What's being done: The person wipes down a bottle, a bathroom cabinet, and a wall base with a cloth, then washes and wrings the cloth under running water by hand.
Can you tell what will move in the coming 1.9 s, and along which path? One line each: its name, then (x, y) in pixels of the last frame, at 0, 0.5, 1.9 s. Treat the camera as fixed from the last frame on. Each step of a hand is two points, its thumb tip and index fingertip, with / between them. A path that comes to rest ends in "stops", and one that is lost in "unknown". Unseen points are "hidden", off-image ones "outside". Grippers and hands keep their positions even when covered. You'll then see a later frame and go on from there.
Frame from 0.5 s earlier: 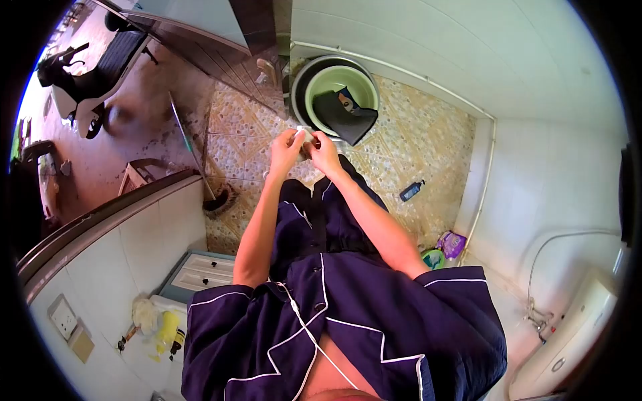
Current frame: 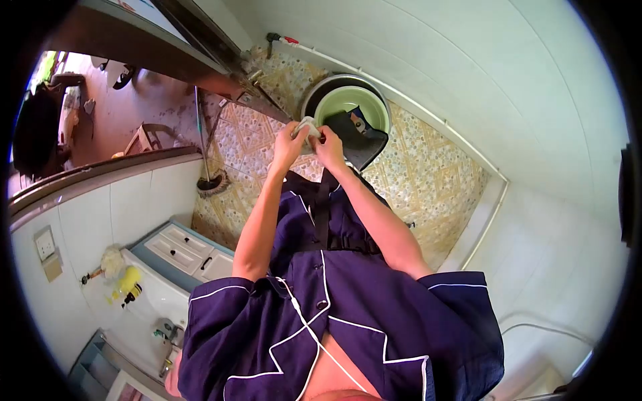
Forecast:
small white cloth: (307, 131) (321, 122) (283, 92)
left hand: (306, 128)/(302, 126) (320, 120)/(317, 118) (285, 105)/(282, 106)
right hand: (310, 136)/(315, 133) (322, 128)/(327, 126) (292, 100)/(293, 96)

